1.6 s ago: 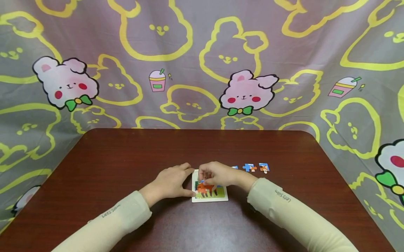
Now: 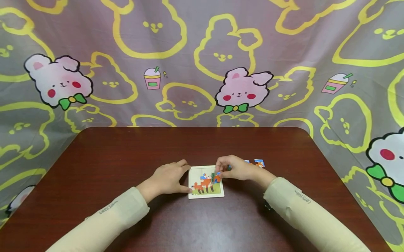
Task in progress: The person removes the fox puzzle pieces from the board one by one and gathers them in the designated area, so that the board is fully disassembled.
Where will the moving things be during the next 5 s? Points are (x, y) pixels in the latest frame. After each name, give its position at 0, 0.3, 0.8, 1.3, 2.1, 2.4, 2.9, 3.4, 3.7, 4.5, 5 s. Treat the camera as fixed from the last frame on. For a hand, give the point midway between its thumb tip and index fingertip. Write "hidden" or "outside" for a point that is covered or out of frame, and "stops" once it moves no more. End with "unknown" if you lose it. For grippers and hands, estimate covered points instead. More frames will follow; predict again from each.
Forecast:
orange puzzle piece with green tree: (217, 178) (222, 177) (229, 178) (234, 178) (236, 179) stops
right hand: (218, 175) (223, 175) (232, 175) (236, 176) (237, 174) (226, 174) (210, 176) (205, 179) stops

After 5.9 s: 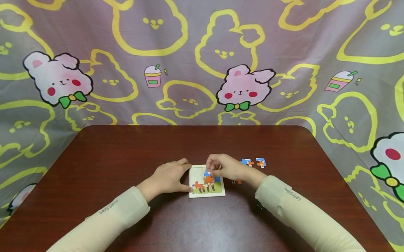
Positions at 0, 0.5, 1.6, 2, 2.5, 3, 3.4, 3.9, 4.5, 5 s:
orange and blue fox-body puzzle piece: (209, 178) (217, 174) (245, 167) (252, 169) (252, 175) (252, 178) stops
right hand: (208, 173) (218, 169) (246, 162) (253, 164) (253, 169) (252, 172) (253, 173) (255, 170) (237, 169) (220, 174)

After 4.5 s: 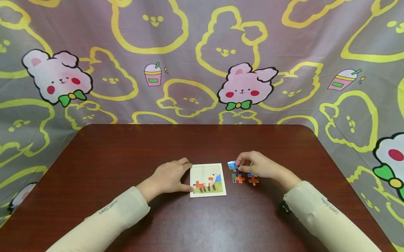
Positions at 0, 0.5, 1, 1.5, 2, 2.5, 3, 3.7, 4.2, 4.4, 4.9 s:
white and blue fox-chest puzzle piece: (216, 178) (216, 178) (216, 178) (216, 178) (215, 178) (215, 178) (217, 177) (227, 176) (233, 173) (237, 172) (247, 172)
right hand: (238, 169) (221, 174) (215, 177) (215, 180) (215, 179) (215, 177) (217, 176) (227, 174) (234, 171) (237, 171) (248, 170)

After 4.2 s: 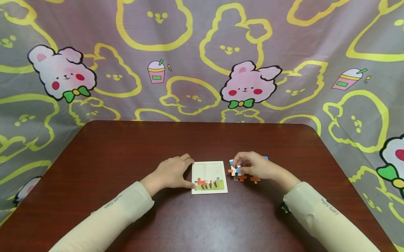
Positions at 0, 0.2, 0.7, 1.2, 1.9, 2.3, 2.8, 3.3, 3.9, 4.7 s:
white and blue fox-chest puzzle piece: (235, 171) (239, 170) (248, 170) (260, 170) (270, 173) stops
right hand: (236, 169) (239, 169) (250, 169) (261, 169) (270, 171) (271, 172) (274, 170) (255, 165) (222, 169) (202, 180)

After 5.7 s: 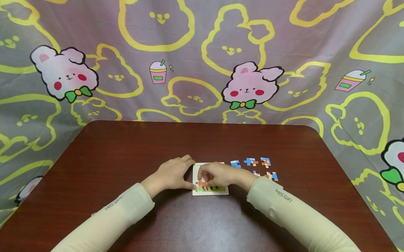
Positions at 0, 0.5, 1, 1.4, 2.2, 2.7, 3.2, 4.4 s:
orange and green fox-tail puzzle piece: (200, 185) (200, 185) (200, 185) (200, 185) (207, 180) (219, 178) (233, 180) (242, 193)
right hand: (204, 184) (203, 183) (200, 182) (200, 182) (207, 177) (220, 174) (235, 175) (244, 189)

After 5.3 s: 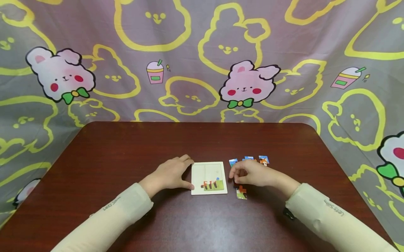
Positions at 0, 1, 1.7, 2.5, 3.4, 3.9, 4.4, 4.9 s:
green puzzle piece with fox legs: (209, 185) (209, 185) (209, 185) (209, 186) (225, 183) (238, 182) (251, 185) (257, 190)
right hand: (234, 181) (211, 184) (212, 186) (211, 185) (228, 181) (241, 180) (254, 182) (260, 187)

